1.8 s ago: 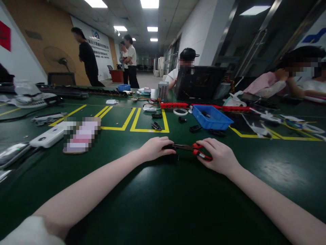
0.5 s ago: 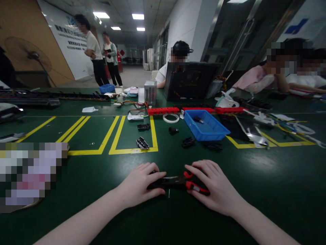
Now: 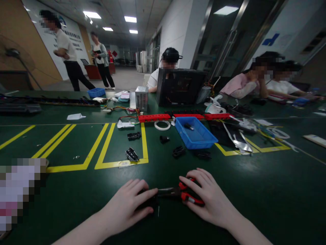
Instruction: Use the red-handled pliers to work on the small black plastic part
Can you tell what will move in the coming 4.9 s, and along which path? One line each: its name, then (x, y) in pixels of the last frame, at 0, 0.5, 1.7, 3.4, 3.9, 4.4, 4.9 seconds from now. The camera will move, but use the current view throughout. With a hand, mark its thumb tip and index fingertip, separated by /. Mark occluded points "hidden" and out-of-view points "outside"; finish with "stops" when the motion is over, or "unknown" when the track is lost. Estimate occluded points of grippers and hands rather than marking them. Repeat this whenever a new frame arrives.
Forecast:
red-handled pliers: (182, 193) (183, 186) (177, 188) (179, 194) (179, 194) (179, 194) (177, 191)
small black plastic part: (149, 203) (149, 199) (149, 201) (144, 189) (144, 189) (145, 188) (147, 187)
left hand: (149, 207)/(159, 191) (148, 204)/(160, 192) (147, 204)/(160, 196) outside unknown
right hand: (190, 195)/(180, 178) (191, 193)/(182, 176) (198, 177)/(198, 182) outside unknown

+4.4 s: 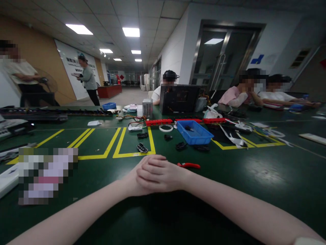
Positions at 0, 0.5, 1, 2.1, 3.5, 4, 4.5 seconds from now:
left hand: (163, 176)/(168, 171) (158, 175)/(166, 164) (157, 172)/(164, 167) (158, 171)/(160, 166) (158, 175)/(163, 166) stops
right hand: (148, 183)/(137, 178) (182, 175)/(178, 150) (183, 170)/(183, 156) (185, 168)/(185, 154) (186, 170)/(182, 156) (184, 171)/(181, 160) (184, 174)/(181, 161)

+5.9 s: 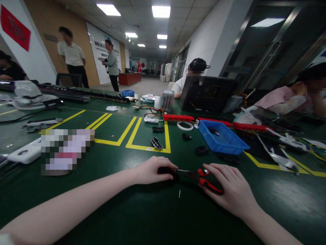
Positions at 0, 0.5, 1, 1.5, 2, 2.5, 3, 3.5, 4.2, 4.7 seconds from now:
left hand: (172, 179)/(179, 171) (172, 183)/(178, 174) stops
right hand: (206, 182)/(205, 166) (205, 184)/(203, 170) (205, 183)/(204, 167) (205, 185)/(203, 170) (204, 186)/(202, 171) stops

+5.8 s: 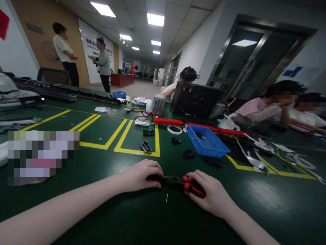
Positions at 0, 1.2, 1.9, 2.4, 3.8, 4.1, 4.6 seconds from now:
red-handled pliers: (186, 183) (186, 183) (185, 185) (185, 183) (183, 187) (184, 189) (185, 195)
small black plastic part: (155, 178) (156, 175) (156, 174) (157, 174) (155, 181) (156, 181) (158, 187)
left hand: (159, 187)/(163, 178) (159, 186)/(162, 180) (159, 184)/(161, 180) (159, 181)/(161, 179) (159, 193)/(163, 180) (161, 198)/(169, 167) (160, 195)/(169, 170)
right hand: (189, 190)/(186, 177) (190, 190)/(186, 176) (192, 186)/(188, 173) (190, 185)/(186, 172) (187, 190)/(183, 175) (188, 191)/(183, 176) (187, 200)/(183, 181)

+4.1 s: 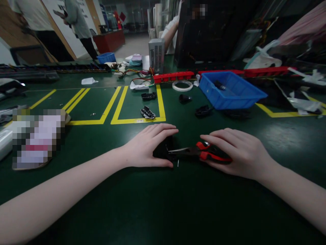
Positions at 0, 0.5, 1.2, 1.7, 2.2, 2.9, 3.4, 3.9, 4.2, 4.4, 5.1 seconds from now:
red-handled pliers: (201, 152) (203, 159) (206, 155) stops
left hand: (172, 166)/(180, 131) (171, 163)/(179, 134) (176, 171)/(182, 134) (180, 173)/(181, 135) (180, 173)/(180, 135) (179, 173)/(180, 136) (179, 172)/(181, 135) (179, 170)/(179, 135) (178, 170)/(180, 135) (177, 168)/(180, 136) (172, 168)/(179, 138)
right hand: (206, 154)/(199, 138) (205, 164)/(200, 144) (208, 159)/(203, 142) stops

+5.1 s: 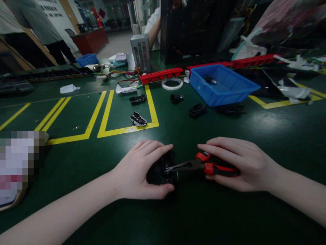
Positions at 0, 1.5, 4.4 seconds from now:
red-handled pliers: (205, 164) (203, 159) (200, 149)
small black plastic part: (161, 169) (161, 166) (167, 165)
left hand: (170, 184)/(175, 147) (163, 177)/(175, 162) (161, 165)/(167, 164)
right hand: (210, 168)/(199, 147) (207, 160)/(200, 140) unknown

